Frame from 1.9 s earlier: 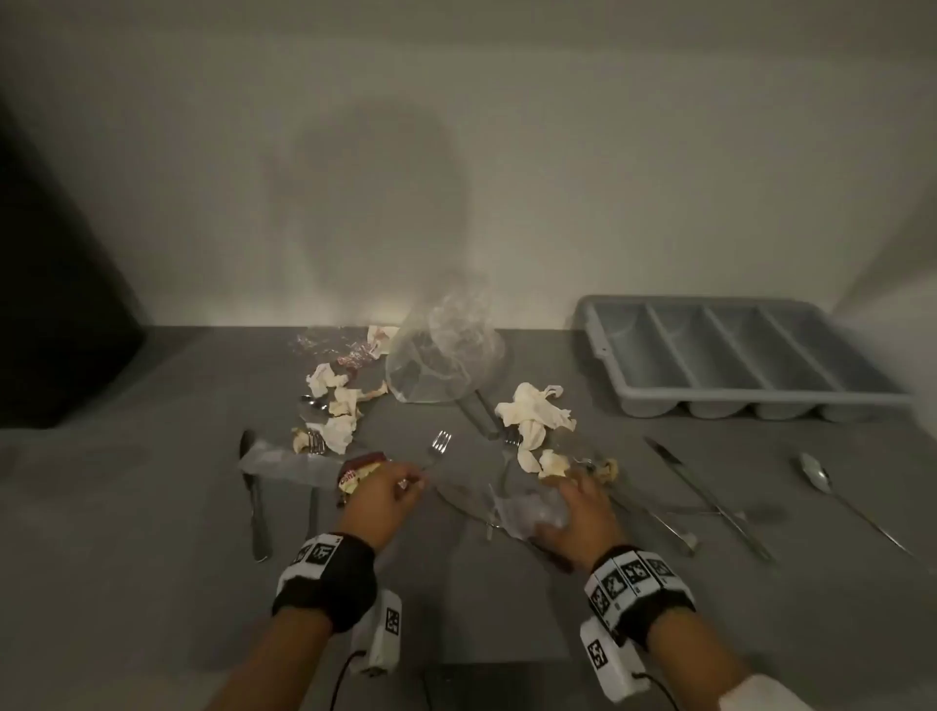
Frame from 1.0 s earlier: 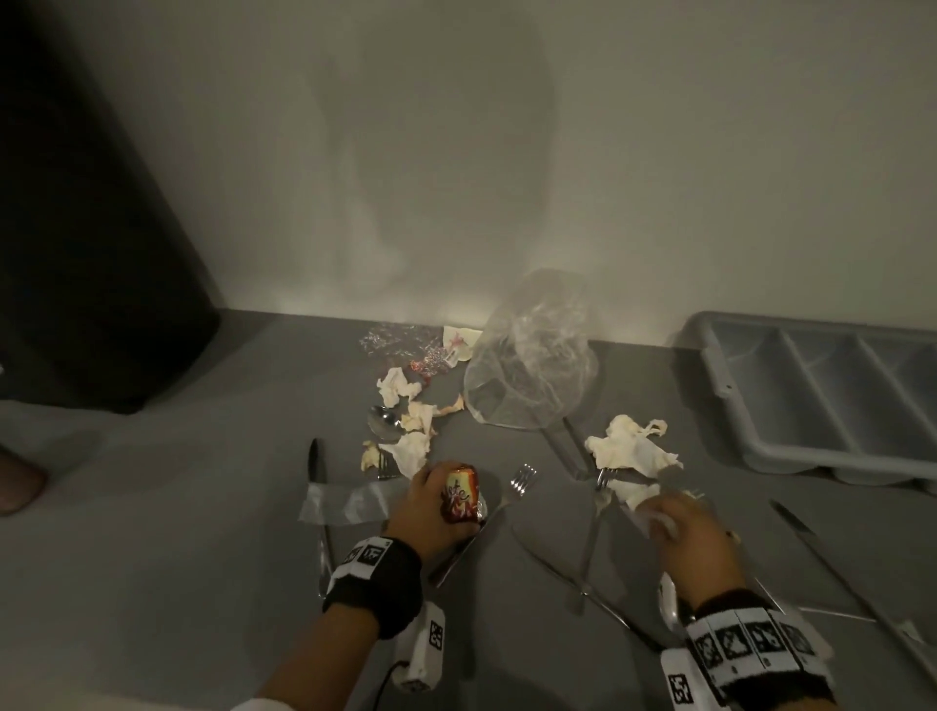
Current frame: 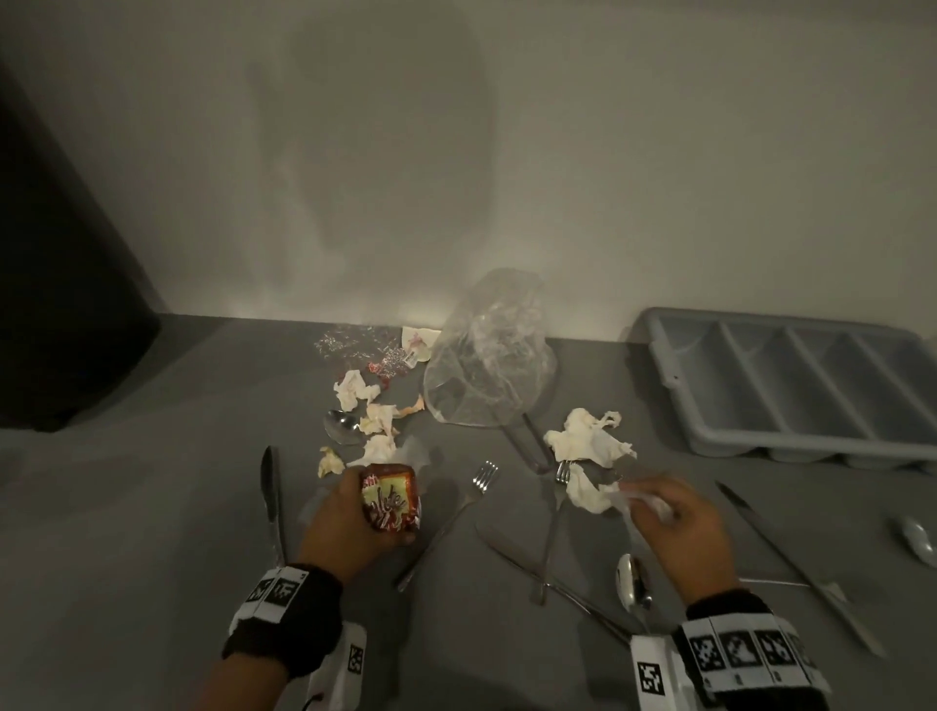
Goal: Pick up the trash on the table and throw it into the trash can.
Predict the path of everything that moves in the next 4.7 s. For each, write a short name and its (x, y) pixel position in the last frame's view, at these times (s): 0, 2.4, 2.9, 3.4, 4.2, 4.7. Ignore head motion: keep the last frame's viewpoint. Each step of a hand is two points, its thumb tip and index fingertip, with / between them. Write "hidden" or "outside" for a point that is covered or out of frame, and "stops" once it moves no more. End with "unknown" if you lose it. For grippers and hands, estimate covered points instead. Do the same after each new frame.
small white tissue: (589, 491) hidden outside outside hidden hidden
brown crumpled scrap: (671, 522) (671, 522) (671, 522) (671, 522) (667, 526) (665, 484)

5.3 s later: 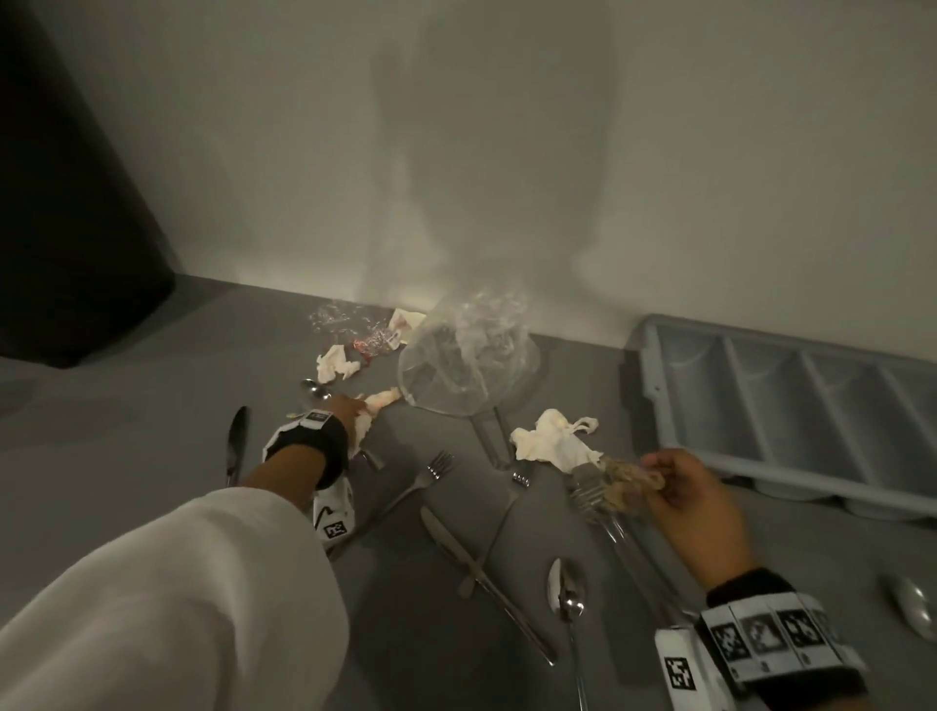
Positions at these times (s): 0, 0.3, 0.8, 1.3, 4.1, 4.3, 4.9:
large crumpled white tissue: (555, 440) (538, 437) (540, 424) outside hidden hidden hidden
brown crumpled scrap: (630, 479) (557, 450) (547, 458) outside hidden hidden hidden
white tissue with twisted orange tip: (369, 410) (372, 394) (393, 437) (857, 662) hidden hidden hidden
left hand: (359, 435)/(377, 399) (354, 404)/(360, 394) (391, 456)/(406, 436) outside/(859, 666) unknown
right hand: (636, 490)/(635, 471) (557, 449)/(551, 444) (543, 440)/(549, 445) outside unknown

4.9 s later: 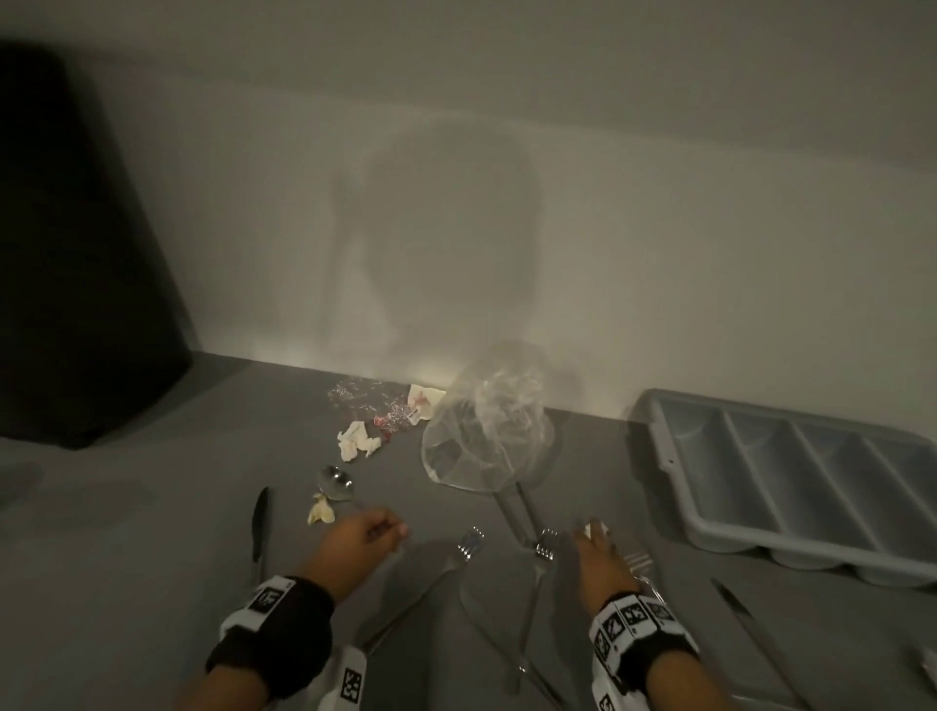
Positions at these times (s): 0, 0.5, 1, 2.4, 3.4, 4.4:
small yellowish scrap: (321, 510) (321, 510) (329, 513) (383, 457) hidden outside
crumpled white tissue wad: (357, 440) (357, 440) (357, 440) hidden hidden outside
folded cream paper napkin: (426, 402) (426, 402) (426, 402) (426, 402) (446, 400) hidden
large clear plastic bag: (489, 425) (489, 425) (489, 425) (538, 383) (600, 437) hidden
tiny white paper scrap: (594, 529) (580, 534) (564, 503) (559, 382) (621, 454) hidden
clear speckled plastic wrapper: (362, 396) (362, 396) (362, 396) (362, 396) (366, 387) outside
left hand: (405, 527)/(406, 541) (354, 435)/(362, 436) (333, 512)/(325, 507) (378, 451)/(376, 452) (438, 412)/(441, 413) unknown
right hand: (587, 562)/(568, 524) (580, 520)/(592, 538) (569, 510)/(559, 508) (542, 379)/(544, 370) (602, 448)/(610, 427) unknown

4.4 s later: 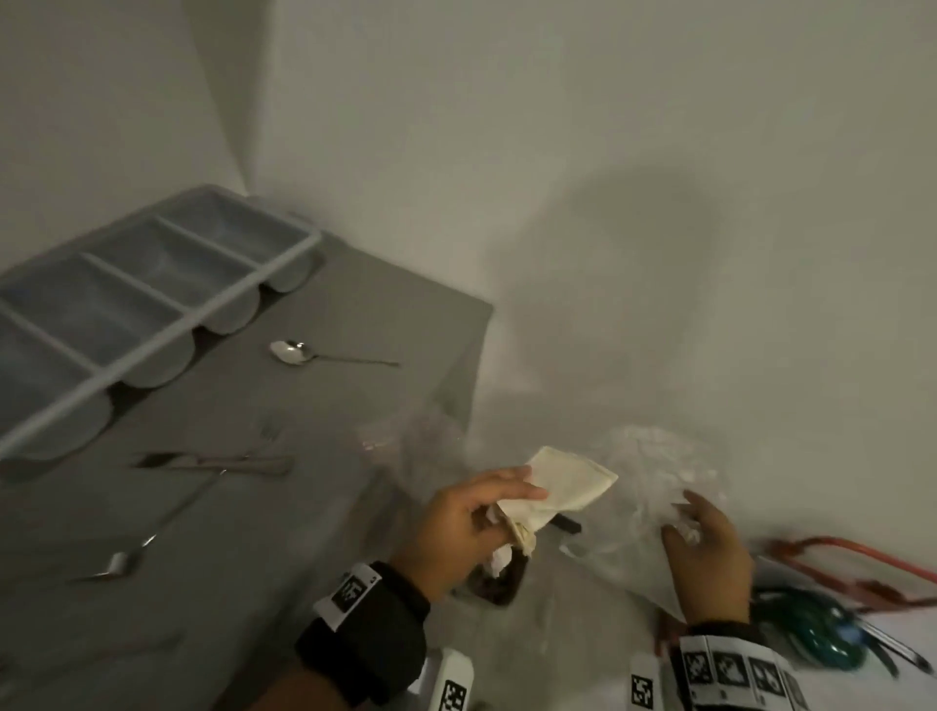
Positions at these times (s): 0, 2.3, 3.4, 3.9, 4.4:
large clear plastic bag: (644, 510) (472, 529) stops

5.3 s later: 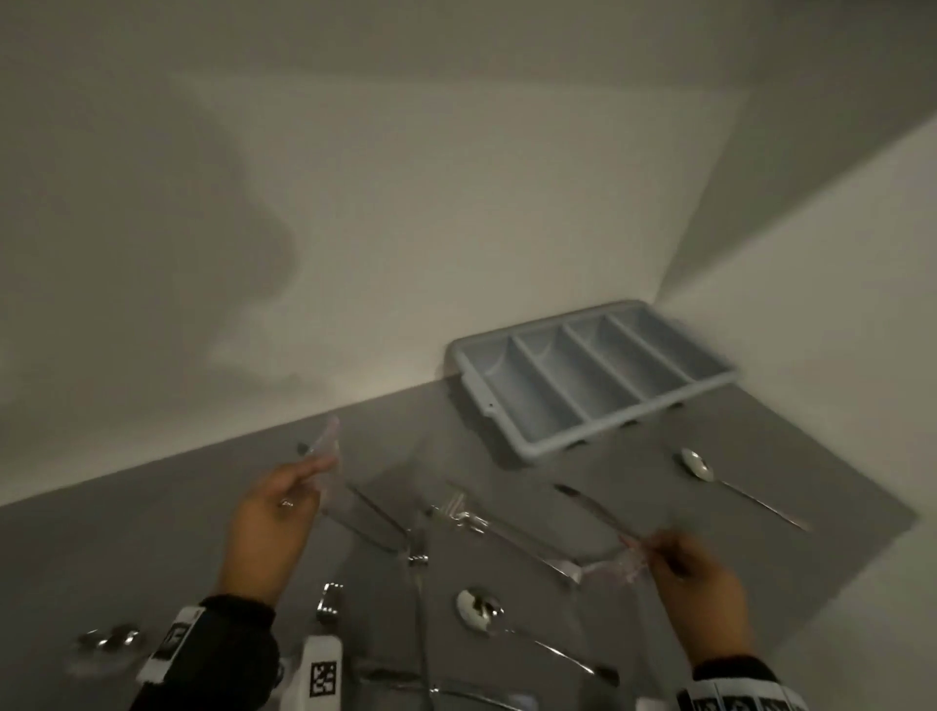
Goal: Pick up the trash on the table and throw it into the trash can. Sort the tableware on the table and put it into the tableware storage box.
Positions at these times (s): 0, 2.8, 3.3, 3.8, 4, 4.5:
small metal fork: (310, 684) (310, 684) (310, 684) (310, 684) (310, 684) (312, 662)
large metal spoon: (524, 633) (524, 633) (524, 633) (524, 633) (511, 620) (546, 543)

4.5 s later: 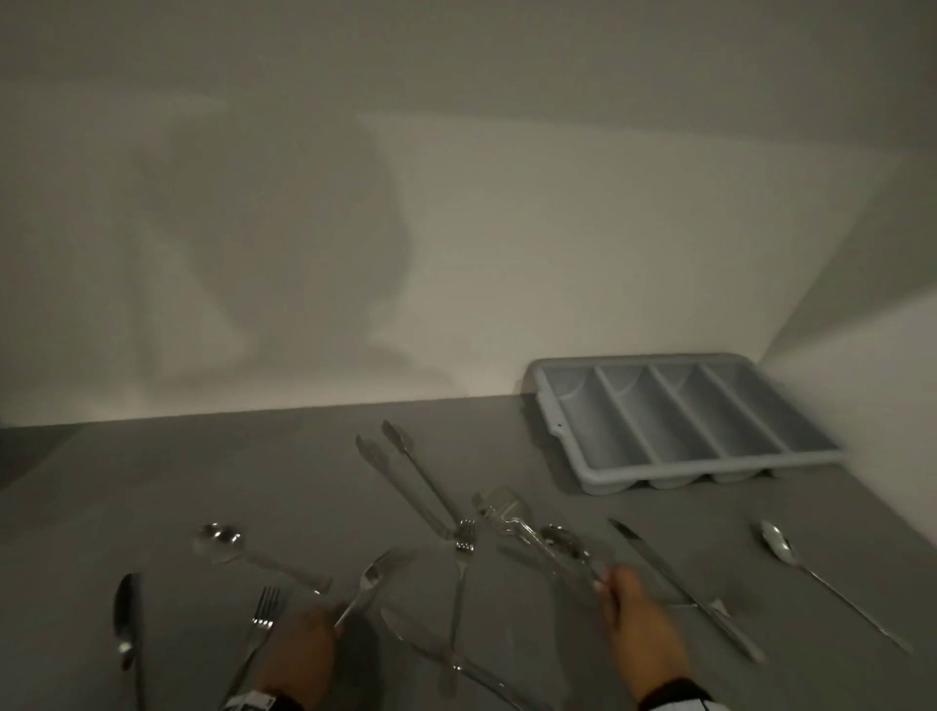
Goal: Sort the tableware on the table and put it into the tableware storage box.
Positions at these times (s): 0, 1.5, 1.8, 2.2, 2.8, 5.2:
small metal fork: (356, 598) (577, 436) stops
large metal spoon: (581, 559) (661, 416) (628, 421) (636, 426) stops
metal tongs with wide slotted tips: (530, 538) (530, 538) (530, 538) (530, 538) (535, 552) (772, 414)
metal table knife: (687, 591) (687, 591) (687, 591) (687, 591) (680, 564) (709, 420)
long thin metal spoon: (818, 578) (818, 578) (818, 578) (818, 578) (818, 578) (804, 546)
left hand: (347, 630)/(357, 598) (623, 448)/(624, 436) (546, 528)/(565, 518) (510, 574)/(529, 563) (554, 539)/(555, 556) (686, 506)/(695, 499)
right hand: (597, 587)/(600, 592) (685, 441)/(671, 431) (644, 435)/(638, 428) (671, 451)/(660, 429) (712, 591)/(696, 577) (825, 580)/(827, 567)

